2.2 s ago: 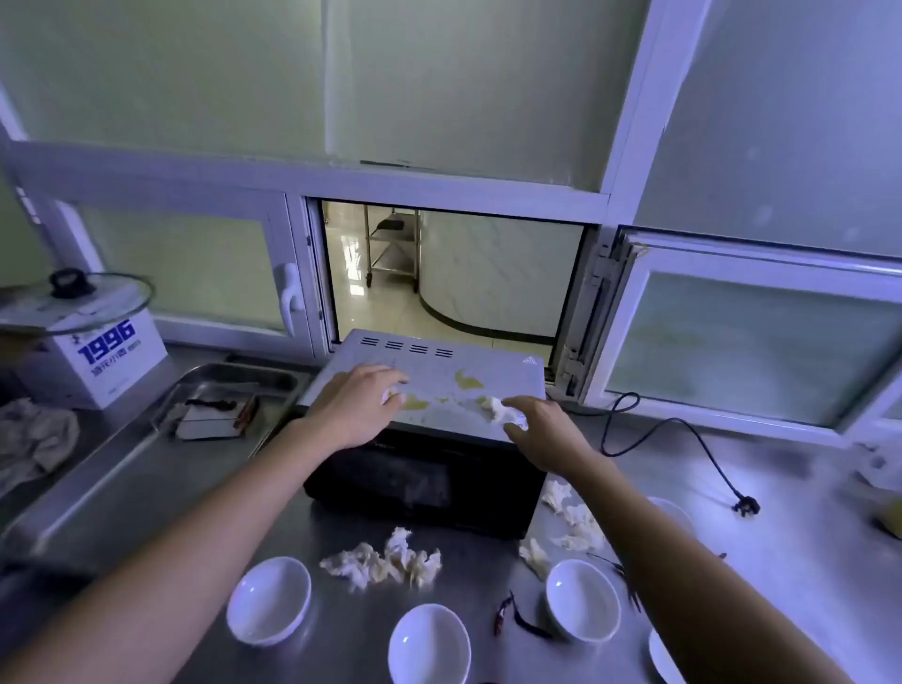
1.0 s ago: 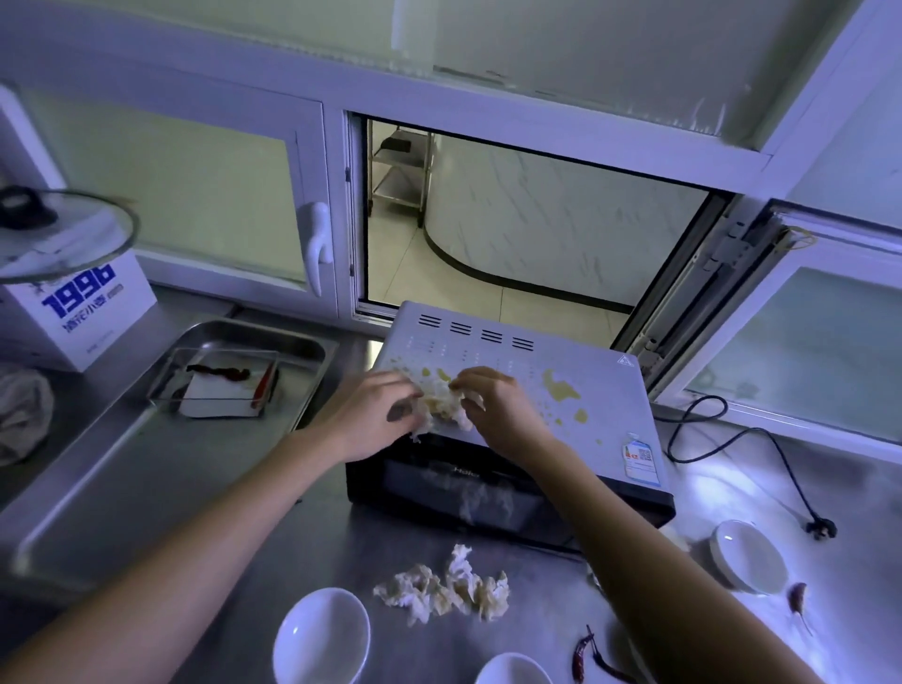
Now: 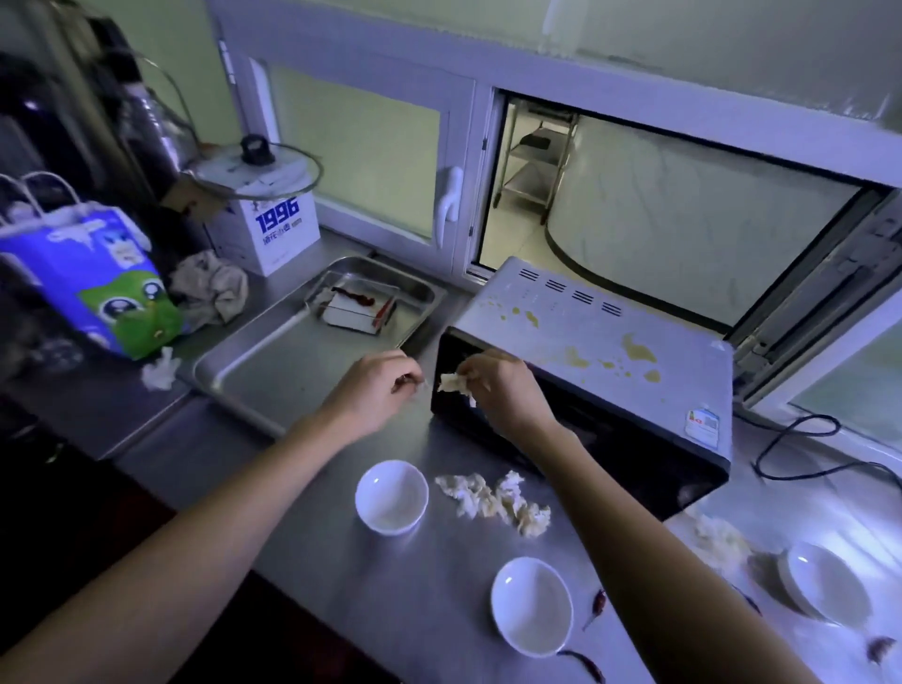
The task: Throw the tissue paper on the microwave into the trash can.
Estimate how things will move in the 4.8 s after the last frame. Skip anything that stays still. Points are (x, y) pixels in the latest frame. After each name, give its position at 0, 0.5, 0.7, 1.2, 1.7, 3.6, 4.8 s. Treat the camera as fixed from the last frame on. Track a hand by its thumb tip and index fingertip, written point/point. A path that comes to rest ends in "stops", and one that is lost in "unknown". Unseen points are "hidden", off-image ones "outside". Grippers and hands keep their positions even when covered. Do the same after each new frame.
crumpled white tissue: (416, 385) (200, 508) (64, 570) outside outside hidden hidden
crumpled white tissue: (454, 385) (256, 488) (128, 537) outside outside hidden hidden
left hand: (411, 388)/(418, 385) (188, 512)/(197, 507) (44, 574)/(54, 564) outside outside (22, 537)/(35, 533) (63, 452)/(85, 446)
right hand: (478, 384)/(462, 377) (277, 480)/(268, 481) (145, 525)/(139, 524) outside outside (72, 537)/(76, 533) (116, 474)/(132, 463)

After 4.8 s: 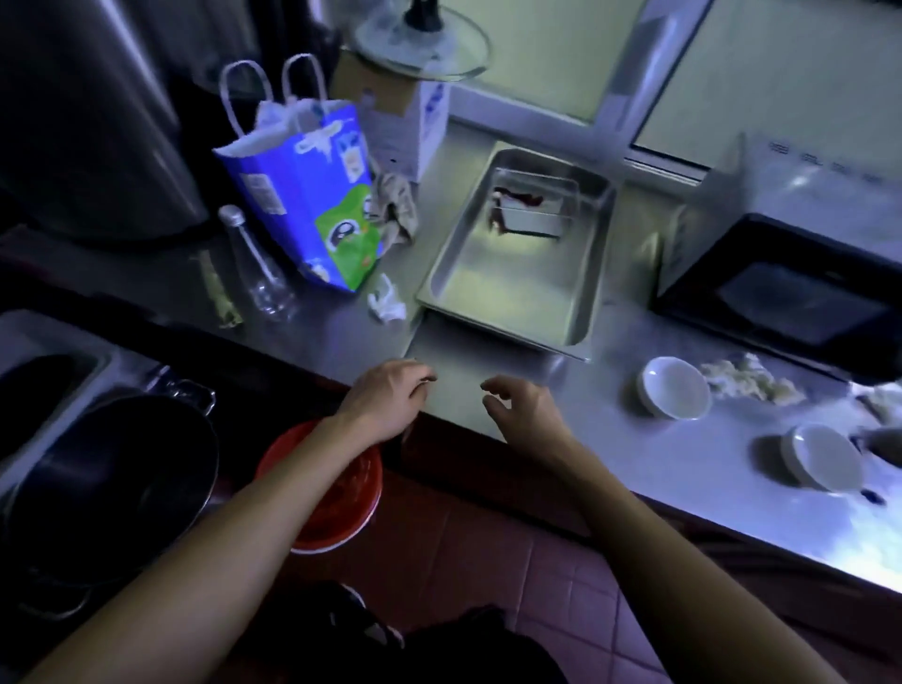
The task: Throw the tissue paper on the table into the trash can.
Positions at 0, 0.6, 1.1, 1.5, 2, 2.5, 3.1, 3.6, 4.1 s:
crumpled stained tissue: (722, 378) (722, 378) (722, 378) (722, 378) (738, 387) (743, 388) (740, 363) (603, 388) (402, 473)
crumpled stained tissue: (785, 392) (785, 392) (785, 392) (785, 392) (782, 394) (778, 401) (767, 375) (646, 391) (445, 447)
left hand: (425, 386)/(433, 378) (678, 417)/(681, 412) (756, 404)/(763, 390) (746, 387)/(752, 374) (729, 387)/(735, 382) (739, 381)/(746, 381) (733, 364)/(742, 357) (594, 398)/(601, 390) (387, 499)/(391, 485)
right hand: (488, 400)/(483, 388) (755, 466)/(747, 449) (845, 454)/(839, 441) (840, 420)/(835, 406) (799, 406)/(789, 381) (805, 404)/(791, 396) (788, 381)/(782, 377) (663, 397)/(659, 390) (459, 449)/(453, 445)

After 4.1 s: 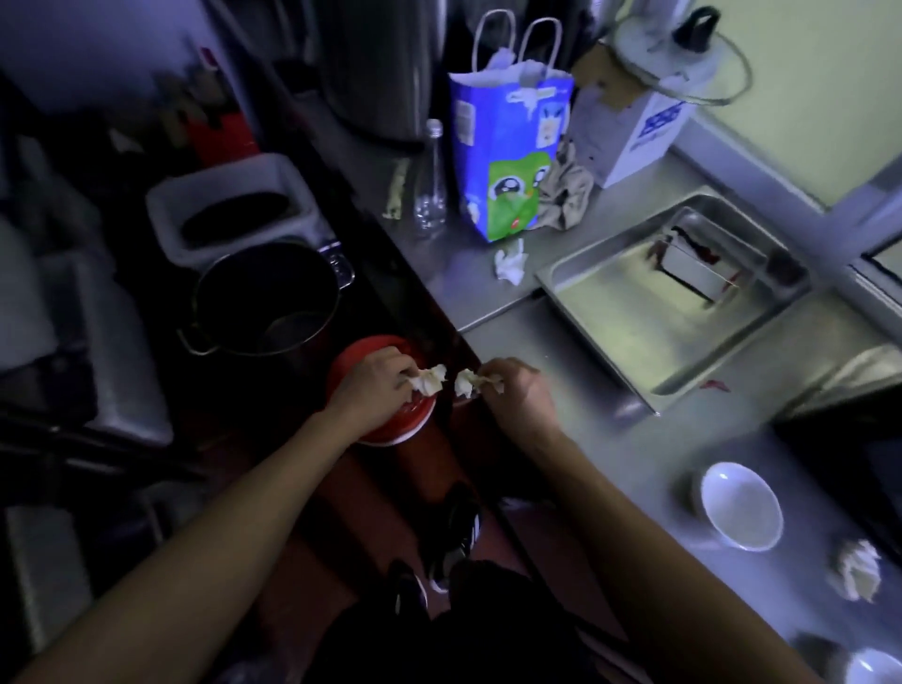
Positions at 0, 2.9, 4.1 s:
left hand: (405, 385)/(414, 379) (355, 373)/(357, 369) (512, 343)/(514, 341)
right hand: (480, 386)/(478, 381) (380, 359)/(381, 355) (565, 387)/(569, 377)

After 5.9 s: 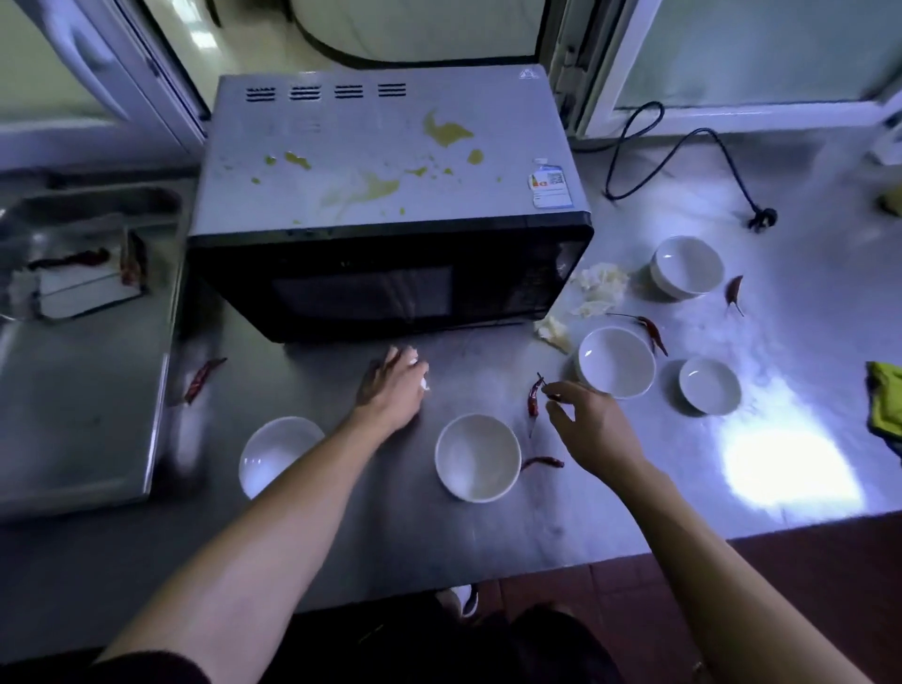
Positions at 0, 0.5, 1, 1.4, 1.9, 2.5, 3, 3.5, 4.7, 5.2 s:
crumpled white tissue: (420, 375) (486, 355) (522, 353) (514, 369) (454, 438) outside outside outside outside hidden
small yellowish tissue: (551, 333) (551, 333) (551, 326) (556, 331) (511, 404) outside outside outside outside hidden
left hand: (419, 383)/(423, 378) (488, 353)/(492, 350) (530, 354)/(538, 347) (523, 368)/(531, 359) (465, 451)/(475, 440) outside outside outside outside unknown
right hand: (554, 405)/(545, 391) (582, 337)/(574, 321) (566, 329)/(553, 321) (575, 325)/(563, 327) (526, 390)/(521, 400) outside outside outside outside unknown

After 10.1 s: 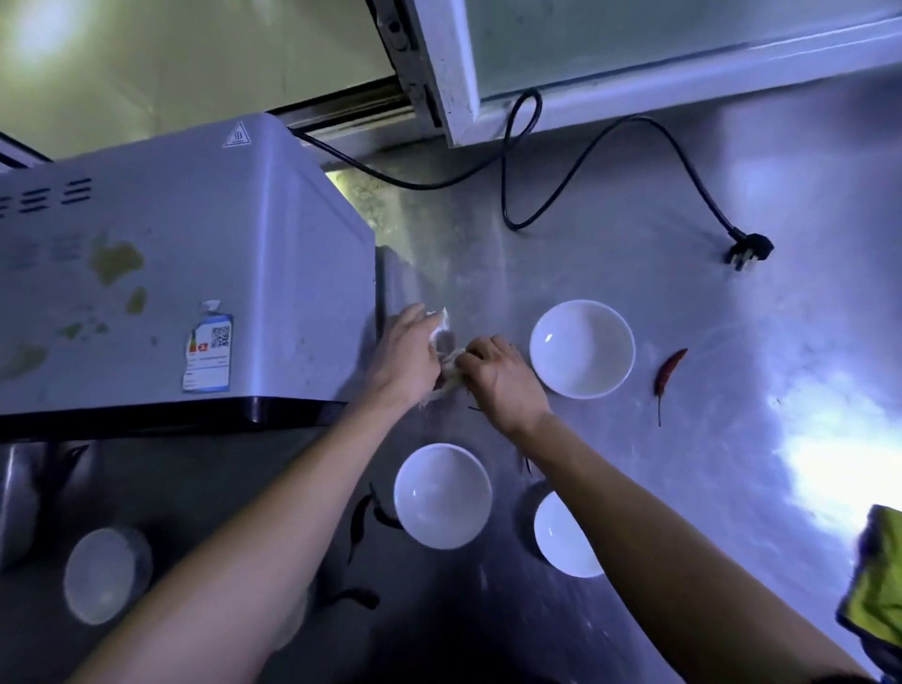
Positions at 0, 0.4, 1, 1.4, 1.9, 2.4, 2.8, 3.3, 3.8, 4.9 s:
crumpled white tissue: (440, 327) (440, 344) (437, 422) (335, 494) outside outside outside outside outside hidden
large crumpled stained tissue: (451, 371) (453, 377) (464, 410) (377, 480) outside outside outside outside outside hidden
left hand: (421, 344)/(440, 312) (422, 352)/(437, 357) (411, 425)/(428, 425) (311, 520)/(324, 517) outside outside outside outside outside (61, 678)/(74, 668)
right hand: (479, 394)/(467, 375) (491, 404)/(476, 385) (496, 420)/(478, 405) (401, 496)/(379, 480) outside outside outside outside outside (66, 646)/(71, 633)

